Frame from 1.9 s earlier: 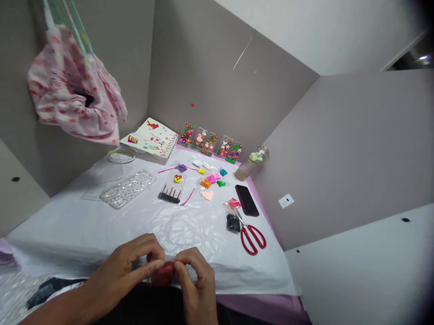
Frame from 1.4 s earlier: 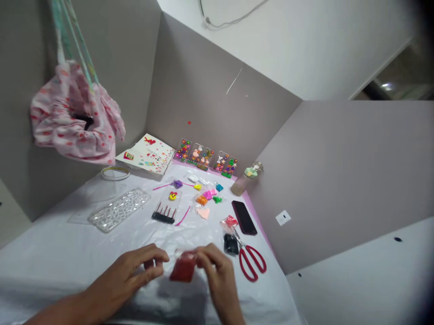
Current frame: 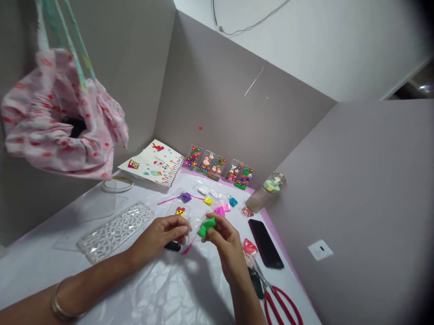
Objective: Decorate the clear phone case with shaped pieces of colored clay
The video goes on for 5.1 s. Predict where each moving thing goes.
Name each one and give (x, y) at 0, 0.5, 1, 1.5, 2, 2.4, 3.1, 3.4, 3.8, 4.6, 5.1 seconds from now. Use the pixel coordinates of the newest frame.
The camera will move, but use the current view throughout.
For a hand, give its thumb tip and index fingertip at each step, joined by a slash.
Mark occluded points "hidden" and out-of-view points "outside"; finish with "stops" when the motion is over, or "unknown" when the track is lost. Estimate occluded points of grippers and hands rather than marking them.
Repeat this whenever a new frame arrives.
green clay packet: (206, 227) (206, 238) (193, 227) (199, 236) (202, 236) (200, 235) (199, 236) (198, 235) (197, 237) (216, 266) (229, 285)
left hand: (191, 228)/(186, 236) (193, 241)/(181, 242) (191, 239)/(184, 244) (188, 230)/(186, 233) (189, 234)/(190, 235) (188, 234)/(191, 237) (187, 238)/(191, 239) (185, 238)/(192, 236) (187, 235)/(189, 236) (153, 298)/(160, 288) (163, 301)/(169, 302)
right hand: (207, 229)/(207, 215) (201, 238)/(200, 229) (194, 236)/(193, 242) (195, 238)/(199, 230) (201, 235)/(203, 230) (200, 233)/(201, 230) (197, 233)/(197, 230) (193, 234)/(196, 226) (190, 236)/(195, 228) (221, 286)/(218, 262) (174, 300)/(163, 292)

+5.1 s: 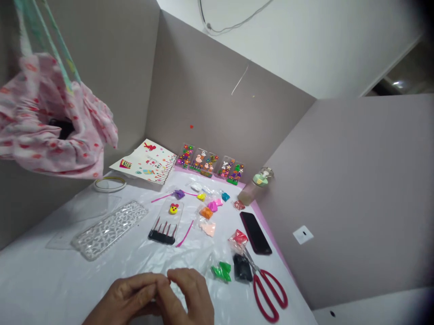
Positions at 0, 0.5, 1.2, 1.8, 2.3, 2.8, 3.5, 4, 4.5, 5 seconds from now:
small green clay lump: hidden hidden hidden hidden (144, 296) hidden hidden (155, 298) (152, 303) (149, 307)
left hand: (157, 286)/(164, 288) (145, 242)/(163, 242) (148, 235)/(170, 231) (141, 236)/(167, 232) (146, 252)/(157, 252) (152, 304)/(161, 292) (146, 300)/(158, 296) (149, 305)/(156, 294) (146, 300)/(159, 294) (142, 283)/(145, 283)
right hand: (167, 284)/(156, 276) (120, 310)/(110, 297) (111, 315)/(118, 289) outside/(120, 290) (136, 301)/(139, 300) (155, 287)/(153, 303) (152, 293)/(149, 301) (157, 287)/(152, 311) (153, 294)/(151, 302) (148, 307)/(146, 324)

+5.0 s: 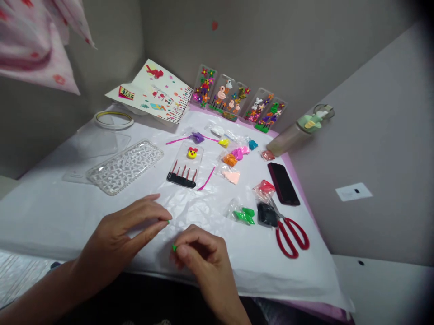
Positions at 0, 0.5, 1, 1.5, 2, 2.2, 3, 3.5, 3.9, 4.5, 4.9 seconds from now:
small green clay lump: (174, 247) (182, 236) hidden hidden hidden hidden hidden hidden (180, 232) hidden hidden
left hand: (164, 222)/(167, 223) (161, 227)/(158, 230) (161, 223)/(155, 228) (158, 216)/(162, 217) (158, 215)/(161, 218) (159, 215)/(160, 217) (159, 213)/(159, 216) (156, 209)/(165, 208) (162, 226)/(169, 221) (167, 233)/(175, 237) (164, 240)/(170, 249)
right hand: (173, 248)/(172, 260) (177, 241)/(180, 235) (181, 237)/(184, 238) (181, 233)/(181, 237) (181, 233)/(179, 237) (180, 234)/(179, 237) (181, 235)/(177, 234) (180, 234)/(177, 235) (179, 233)/(180, 231) (174, 235)/(175, 238) (174, 243)/(170, 248)

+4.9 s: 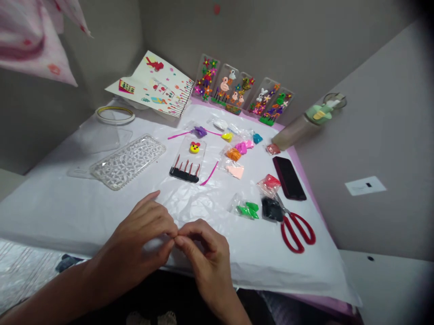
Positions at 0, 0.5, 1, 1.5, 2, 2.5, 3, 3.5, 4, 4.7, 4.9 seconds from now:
left hand: (168, 234)/(174, 243) (158, 218)/(162, 218) (155, 219)/(158, 221) (147, 210)/(149, 227) (151, 214)/(150, 218) (152, 211)/(149, 215) (151, 211)/(145, 220) (154, 212)/(158, 210) (154, 213)/(158, 207) (158, 208)/(159, 208) (158, 208)/(159, 209)
right hand: (177, 236)/(174, 241) (181, 234)/(178, 230) (184, 228)/(180, 231) (183, 228)/(178, 231) (183, 227)/(178, 231) (183, 228)/(178, 232) (183, 228)/(178, 233) (182, 229)/(178, 232) stops

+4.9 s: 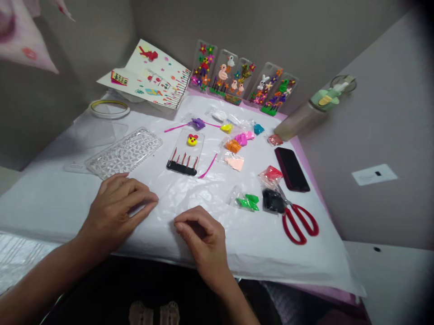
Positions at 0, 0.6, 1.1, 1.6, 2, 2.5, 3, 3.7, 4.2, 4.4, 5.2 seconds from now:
small green clay lump: hidden hidden hidden (174, 222) (164, 224) (164, 225) (161, 225) hidden hidden hidden hidden
tiny green clay leaf: hidden hidden (156, 201) (156, 201) (156, 201) (156, 201) (156, 201) (156, 201) (156, 201) (156, 201) (183, 169)
left hand: (155, 202)/(156, 203) (155, 204)/(156, 204) (154, 204)/(153, 203) (162, 226)/(167, 219) (159, 226)/(166, 225) (156, 223)/(160, 229) (158, 225)/(161, 223) (126, 207)/(135, 206) (125, 199)/(130, 200) (129, 202)/(136, 201) (177, 165)/(183, 170)
right hand: (177, 224)/(173, 227) (177, 223)/(172, 225) (177, 223)/(171, 226) (174, 223)/(176, 214) (166, 223)/(165, 215) (166, 226)/(161, 223) (169, 227)/(159, 232) (167, 219)/(156, 219) (167, 209)/(166, 214) (163, 209)/(162, 210) (201, 174)/(202, 175)

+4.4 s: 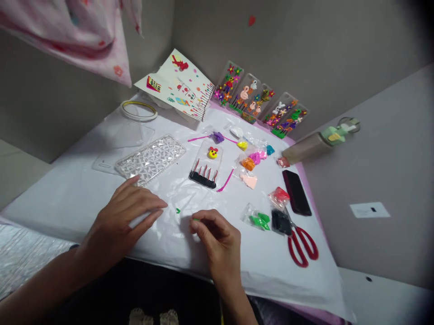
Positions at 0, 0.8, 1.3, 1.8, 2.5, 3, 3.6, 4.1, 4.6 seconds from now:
tiny green clay leaf: (178, 210) (218, 186) (237, 180) (237, 180) (236, 180) (235, 182) hidden hidden (225, 167)
left hand: (158, 209)/(165, 209) (218, 184)/(219, 188) (242, 182)/(237, 175) (243, 182)/(236, 173) (241, 182)/(235, 181) (236, 185)/(237, 184) (231, 185)/(233, 189) (234, 167)/(229, 165) (237, 173)/(233, 167)
right hand: (192, 221)/(191, 223) (240, 196)/(236, 195) (251, 182)/(250, 181) (240, 183)/(242, 180) (239, 184)/(238, 183) (240, 184)/(239, 185) (238, 187)/(239, 187) (230, 189)/(223, 189) (250, 180)/(242, 182)

